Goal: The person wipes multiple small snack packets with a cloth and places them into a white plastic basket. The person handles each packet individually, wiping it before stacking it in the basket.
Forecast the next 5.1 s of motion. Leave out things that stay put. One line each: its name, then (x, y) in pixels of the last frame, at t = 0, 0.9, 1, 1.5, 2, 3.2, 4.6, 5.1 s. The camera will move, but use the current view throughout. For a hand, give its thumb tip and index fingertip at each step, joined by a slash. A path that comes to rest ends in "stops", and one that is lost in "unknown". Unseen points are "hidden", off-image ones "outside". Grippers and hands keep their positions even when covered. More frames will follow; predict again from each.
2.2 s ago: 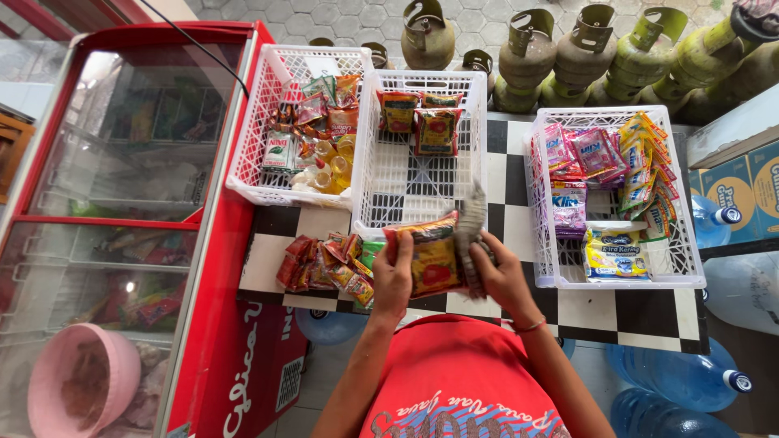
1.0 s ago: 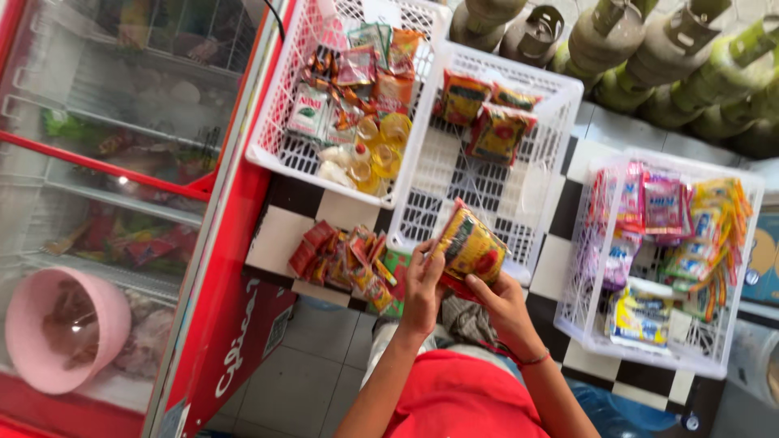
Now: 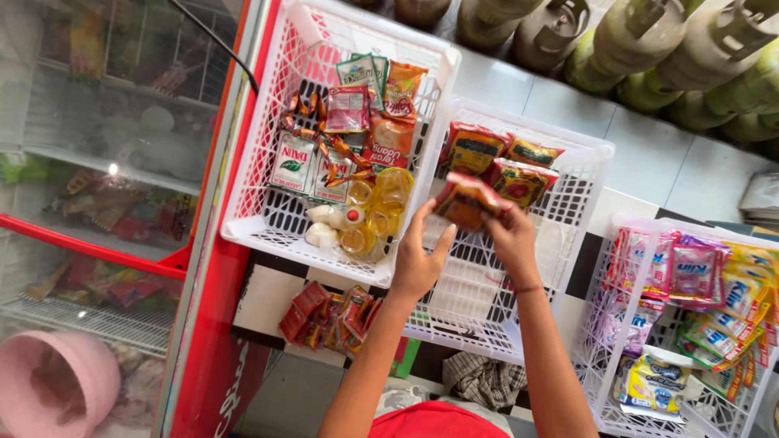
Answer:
grey checked cloth: (483, 378) (483, 378) (483, 378) (483, 378) (483, 378) (483, 378) (501, 417) outside
yellow and black packets with red edges: (471, 202) (468, 179) stops
dark red packets with yellow top strip: hidden hidden hidden hidden hidden (315, 331) outside outside
left hand: (451, 229)/(432, 200) (406, 341)/(402, 321) (399, 362)/(397, 342) outside/(372, 429) (322, 351)/(323, 342) (317, 326)/(321, 326) outside outside
right hand: (485, 215)/(486, 200) (474, 356)/(467, 342) (467, 380)/(459, 367) (407, 396)/(407, 377) (407, 425)/(406, 406) (406, 397)/(403, 383) outside/(511, 417) outside

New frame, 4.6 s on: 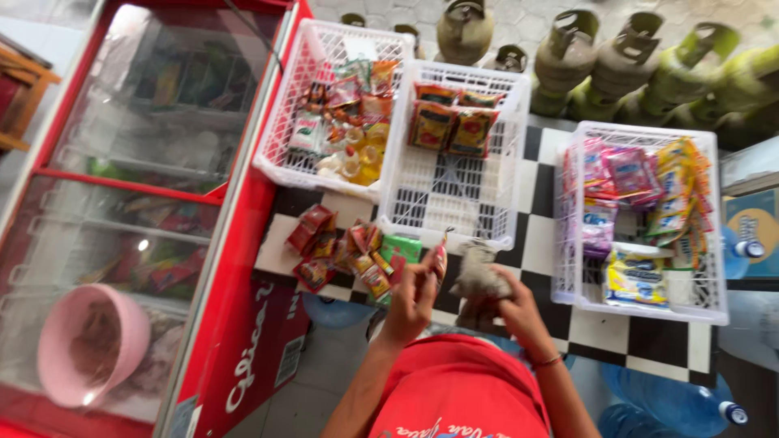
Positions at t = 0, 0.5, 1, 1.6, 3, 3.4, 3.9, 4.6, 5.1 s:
grey checked cloth: (480, 282) (507, 249) (487, 263) (472, 248) (486, 258) (509, 243) (488, 234) (487, 248) (479, 303)
dark red packets with yellow top strip: (437, 262) (476, 261) (445, 274) hidden (477, 258) (459, 262) (465, 244) (466, 255) (479, 267)
left hand: (435, 280)/(433, 277) (488, 281)/(479, 245) (431, 257)/(453, 252) (455, 265)/(477, 254) (478, 254)/(470, 232) (440, 244)/(468, 234) (459, 247)/(490, 252) (458, 252)/(492, 246) (476, 237)/(474, 237)
right hand: (498, 308)/(485, 273) (505, 275)/(500, 261) (482, 288)/(487, 265) (482, 272)/(476, 241) (485, 281)/(481, 271) (510, 265)/(501, 257) (487, 266)/(484, 244) (491, 272)/(483, 261) (501, 266)/(480, 266)

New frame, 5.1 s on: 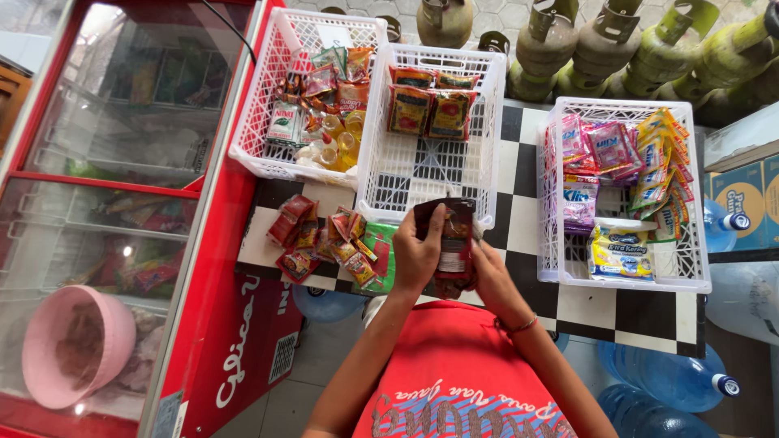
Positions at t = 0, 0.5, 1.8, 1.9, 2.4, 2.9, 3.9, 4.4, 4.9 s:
grey checked cloth: (460, 280) (462, 215) (479, 267) stops
dark red packets with yellow top strip: (448, 237) (444, 239) (467, 144) (469, 129) (479, 89) (476, 90) (476, 97) stops
bunch of red and yellow sachets: (348, 245) (348, 245) (348, 245) (348, 245) (348, 245) (348, 245) (348, 245) (341, 254) (330, 241)
left hand: (444, 208)/(443, 209) (456, 237)/(458, 218) (448, 163)/(439, 142) (455, 146)/(447, 128) (468, 125)/(469, 121) (436, 148)/(437, 144) (376, 274)/(380, 272) (361, 275)/(340, 275) (312, 258)/(307, 250)
right hand: (474, 238)/(454, 240) (458, 241)/(452, 233) (492, 133)/(489, 131) (493, 113)/(493, 114) (484, 84)/(484, 85) (478, 88)/(481, 98) (413, 288)/(409, 277) (376, 271)/(372, 263) (367, 264)/(375, 255)

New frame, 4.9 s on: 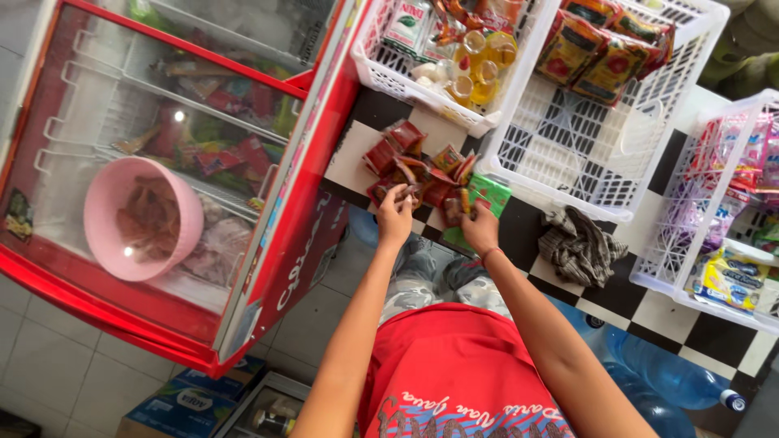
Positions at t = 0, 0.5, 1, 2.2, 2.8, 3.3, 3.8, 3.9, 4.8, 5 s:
grey checked cloth: (581, 247) (581, 247) (580, 243) (662, 283) (655, 274) (703, 263) (744, 270) (758, 272) (698, 254) (665, 263)
red packets with yellow top strip: (389, 195) (381, 196) (373, 228) (693, 215) (658, 233) (697, 263) hidden hidden hidden hidden
left hand: (409, 198)/(404, 187) (388, 207)/(372, 191) (385, 243)/(371, 229) (683, 233)/(702, 206) (659, 248)/(681, 217) (691, 220)/(684, 221) (700, 256)/(727, 244) (671, 258)/(701, 247) (660, 252)/(668, 267) (662, 235)/(689, 231)
right hand: (461, 215)/(470, 206) (488, 253)/(492, 245) (555, 232)/(592, 219) (665, 299)/(708, 264) (675, 292)/(726, 255) (707, 282)/(689, 250) (740, 292)/(760, 258) (767, 286)/outside (739, 255)/(747, 204) (709, 269)/(711, 225)

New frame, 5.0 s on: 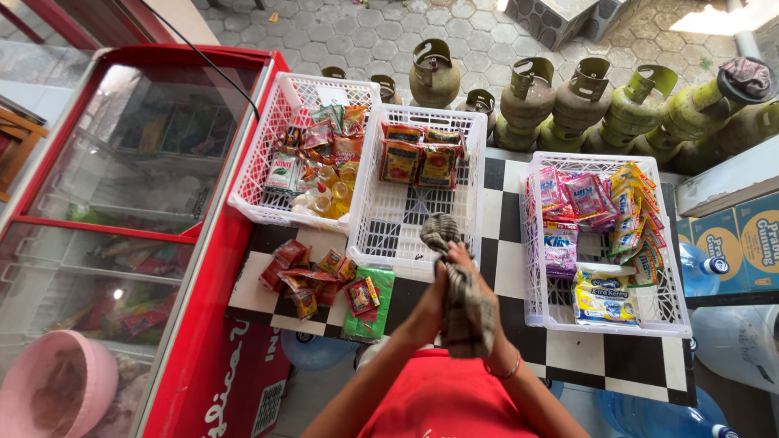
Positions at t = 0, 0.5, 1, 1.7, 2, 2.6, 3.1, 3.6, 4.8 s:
grey checked cloth: (460, 292) (473, 291) (442, 283) (419, 296) (472, 285) (445, 270) (449, 261) (451, 266) (471, 304)
red packets with yellow top strip: hidden (431, 250) (418, 249) (399, 246) (392, 267) (427, 298) (427, 298) (424, 283) (452, 303)
left hand: (437, 269)/(470, 264) (418, 252)/(455, 246) (433, 260)/(443, 238) (370, 248)/(399, 222) (352, 249)/(385, 223) (440, 297)/(451, 275) (422, 289)/(441, 272) (415, 279)/(443, 267) (448, 273)/(424, 264)
right hand: (459, 281)/(454, 251) (480, 278)/(470, 257) (459, 296)/(453, 255) (429, 314)/(423, 292) (467, 291)/(458, 289) (452, 290)/(447, 265) (449, 286)/(442, 266) (455, 289)/(451, 269) (470, 319)/(456, 307)

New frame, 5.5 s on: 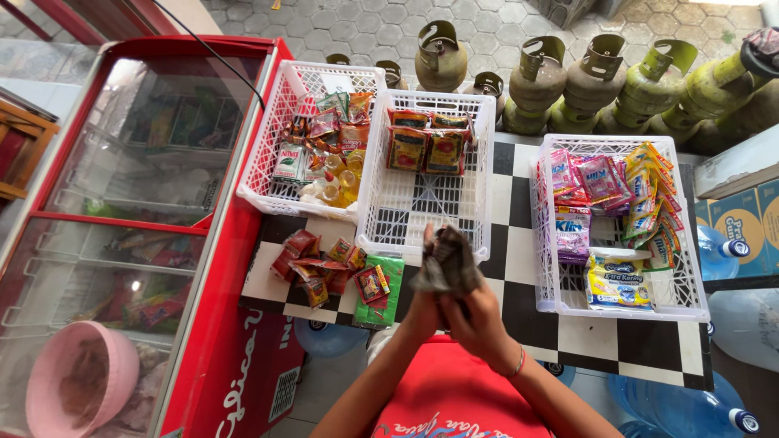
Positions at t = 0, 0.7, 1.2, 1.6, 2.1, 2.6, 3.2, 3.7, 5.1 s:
grey checked cloth: (446, 265) (444, 278) (477, 310) (468, 317) stops
red packets with yellow top strip: (439, 261) (423, 235) (428, 248) (467, 245) (483, 151) (471, 137) (473, 138) (473, 148) (473, 148)
bunch of red and yellow sachets: (326, 270) (326, 270) (326, 270) (326, 270) (326, 270) (326, 270) (326, 270) (326, 270) (311, 260)
left hand: (432, 260)/(430, 228) (400, 248)/(426, 218) (444, 256)/(419, 211) (466, 255)/(450, 197) (450, 188)/(442, 161) (455, 141)/(452, 126) (456, 142)/(457, 128) (446, 210)/(452, 205) (334, 282)/(326, 260)
right hand: (448, 293)/(448, 262) (449, 296)/(444, 282) (484, 291)/(484, 280) (464, 247)/(461, 247) (483, 128)/(485, 131) (465, 124)/(466, 118) (465, 122)/(470, 127) (462, 225)/(462, 214) (362, 328)/(367, 321)

